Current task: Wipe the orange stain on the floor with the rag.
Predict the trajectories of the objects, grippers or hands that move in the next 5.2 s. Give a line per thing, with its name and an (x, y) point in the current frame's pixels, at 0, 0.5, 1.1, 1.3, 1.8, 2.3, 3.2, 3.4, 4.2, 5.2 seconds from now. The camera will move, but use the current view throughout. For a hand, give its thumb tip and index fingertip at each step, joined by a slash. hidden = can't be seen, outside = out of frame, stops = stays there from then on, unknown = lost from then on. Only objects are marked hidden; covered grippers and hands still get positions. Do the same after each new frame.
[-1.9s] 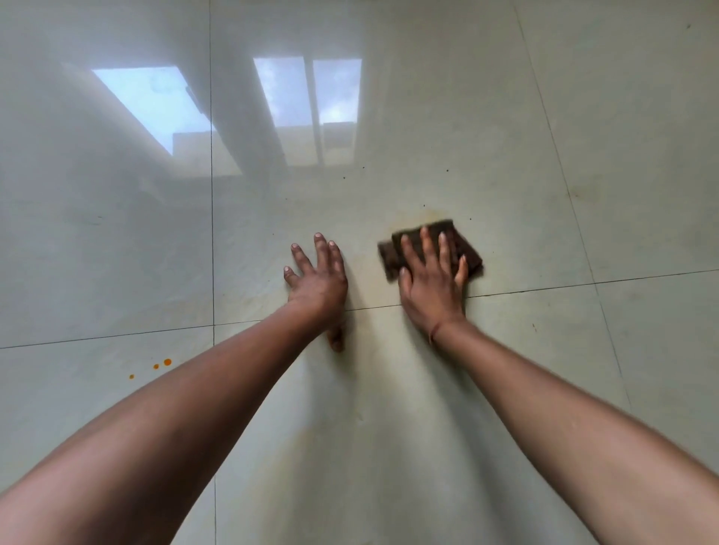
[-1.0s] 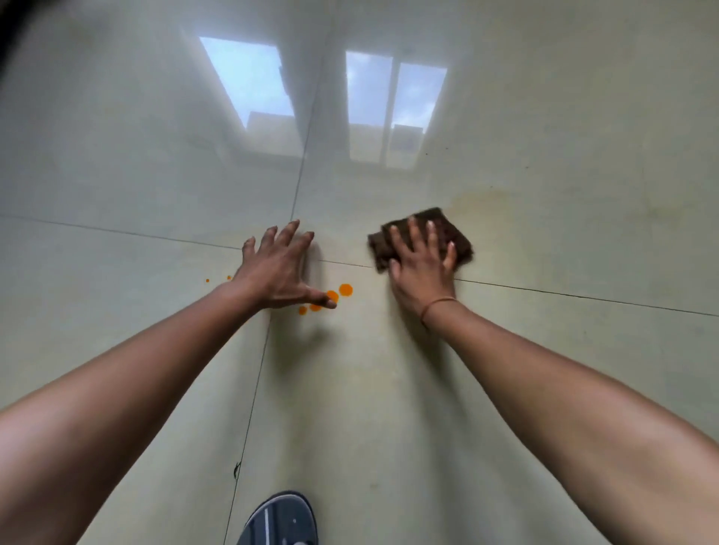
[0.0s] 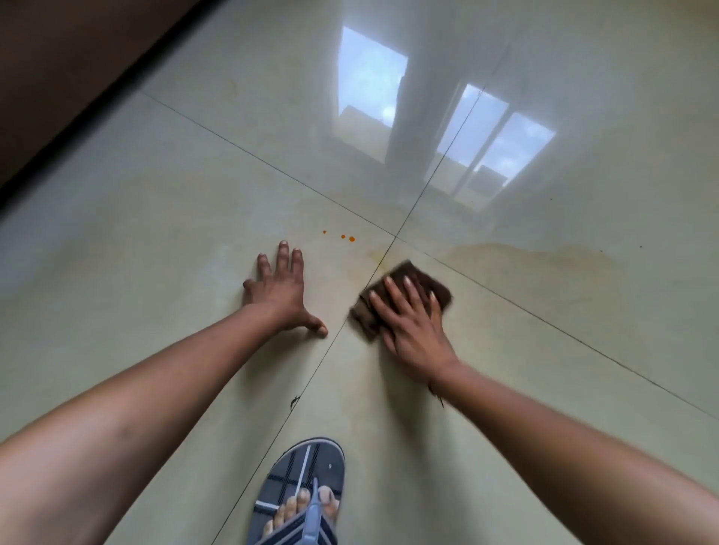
dark brown rag: (400, 300) (384, 289) (344, 235) (362, 220) (381, 294) (443, 287) (434, 281) (514, 286) (643, 375) (618, 244)
left hand: (327, 333)/(294, 247) (327, 334)/(294, 247) (327, 332)/(292, 248) (327, 332)/(291, 249) (327, 332)/(293, 246) (370, 328)/(372, 238) (377, 332)/(378, 241) (430, 321)/(437, 236) (519, 338)/(557, 262) (514, 290)/(527, 204)
right hand: (382, 328)/(372, 294) (364, 313)/(358, 281) (328, 260)/(319, 231) (342, 242)/(336, 212) (377, 322)/(358, 298) (418, 309)/(417, 276) (420, 308)/(411, 276) (483, 296)/(496, 267) (608, 365)/(633, 349) (583, 246)/(600, 223)

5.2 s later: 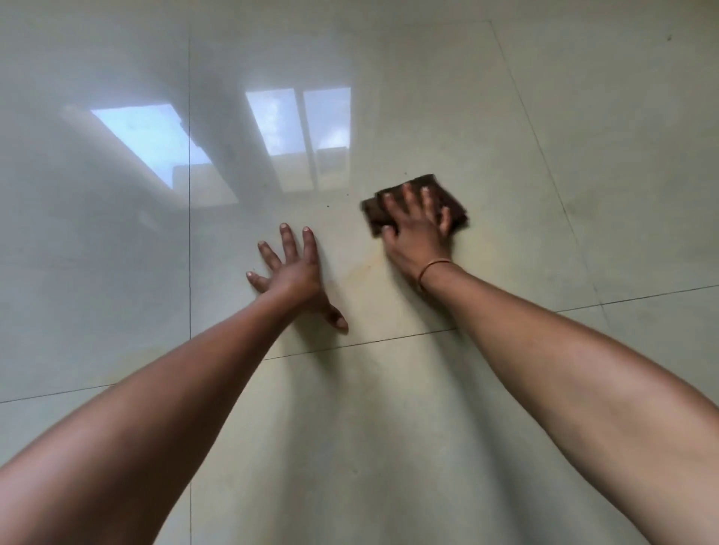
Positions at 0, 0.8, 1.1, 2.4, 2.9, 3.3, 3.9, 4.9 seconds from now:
dark brown rag: (413, 208) (374, 205) (411, 225) (545, 385) (526, 336) (418, 306) (346, 256) (362, 344)
left hand: (349, 331)/(307, 229) (346, 327)/(306, 228) (348, 328)/(307, 227) (451, 365)/(469, 261) (449, 361)/(459, 259) (316, 363)/(285, 260) (306, 366)/(281, 260) (307, 366)/(282, 260)
right hand: (386, 230)/(387, 196) (351, 229)/(346, 192) (386, 247)/(383, 212) (527, 408)/(519, 369) (488, 351)/(494, 315) (401, 330)/(391, 296) (330, 283)/(319, 250) (355, 378)/(334, 347)

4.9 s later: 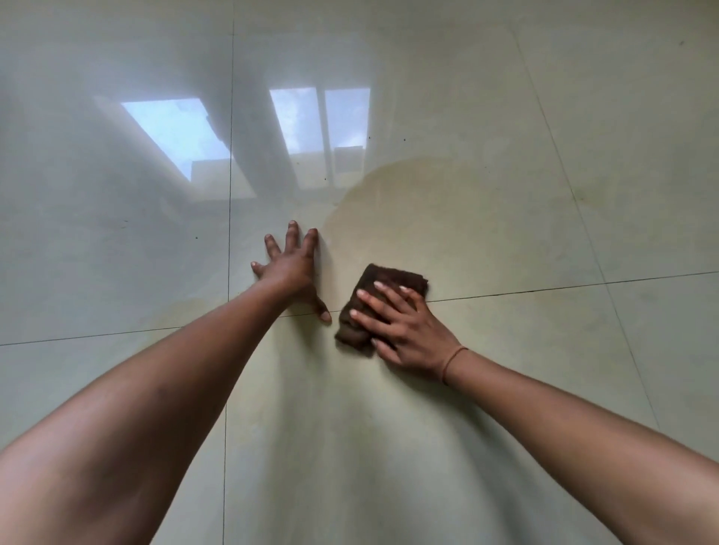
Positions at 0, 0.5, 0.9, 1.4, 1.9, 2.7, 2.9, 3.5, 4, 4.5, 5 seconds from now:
dark brown rag: (382, 307) (456, 278) (469, 275) (494, 285) (550, 299) (437, 275) (432, 247) (239, 276) (145, 362) (266, 236) (298, 202)
left hand: (332, 324)/(312, 230) (326, 326)/(347, 225) (344, 336)/(391, 250) (393, 330)/(397, 247) (455, 342)/(465, 246) (409, 321)/(380, 240) (323, 320)/(283, 252) (174, 419)/(101, 371) (153, 452)/(76, 389) (230, 308)/(158, 244) (268, 291)/(220, 210)
right hand: (375, 337)/(356, 309) (430, 297)/(432, 266) (435, 289)/(442, 258) (476, 305)/(472, 274) (516, 310)/(525, 281) (417, 300)/(412, 266) (406, 273)/(405, 239) (222, 315)/(209, 276) (148, 405)/(121, 379) (251, 267)/(240, 233) (288, 235)/(275, 205)

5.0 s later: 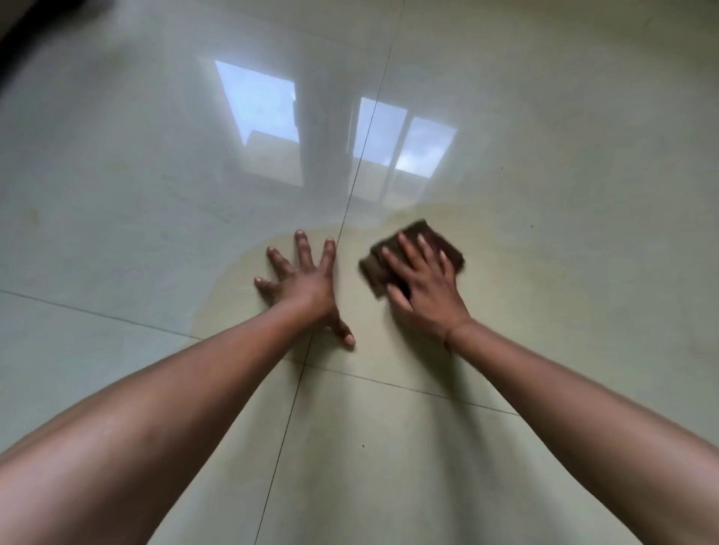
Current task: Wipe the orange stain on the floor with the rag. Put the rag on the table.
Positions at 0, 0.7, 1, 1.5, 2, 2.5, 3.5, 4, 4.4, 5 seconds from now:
dark brown rag: (411, 258) (417, 255) (468, 313) outside hidden hidden hidden hidden hidden hidden
left hand: (356, 345)/(330, 238) (354, 342)/(330, 238) (352, 350)/(349, 249) (481, 511)/(473, 432) unknown
right hand: (390, 289)/(384, 251) (388, 280)/(394, 244) (434, 327)/(444, 291) outside/(588, 514) unknown

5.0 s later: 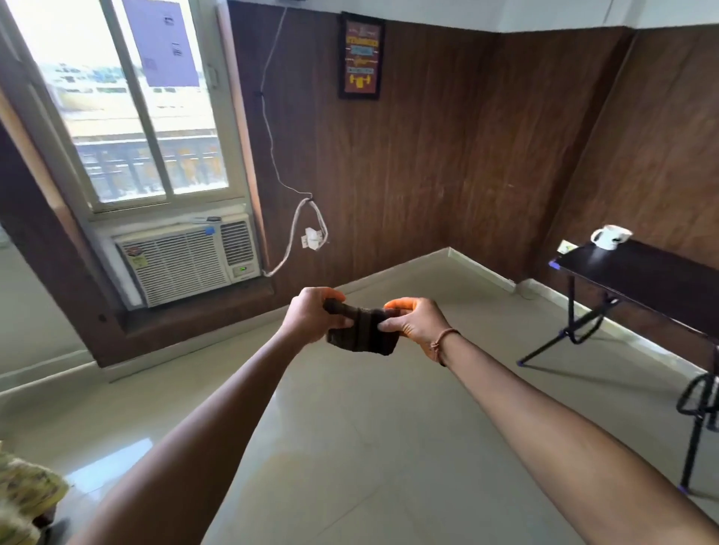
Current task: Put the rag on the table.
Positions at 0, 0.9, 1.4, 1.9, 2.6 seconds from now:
dark brown rag: (364, 328) (583, 278) (640, 282) (711, 301) outside
left hand: (349, 322)/(344, 302) (571, 251)/(563, 257) (631, 279)/(623, 263) (689, 297)/(695, 293) (714, 330)/(711, 325)
right hand: (378, 329)/(383, 313) (601, 282)/(594, 278) (652, 282)/(658, 283) outside outside

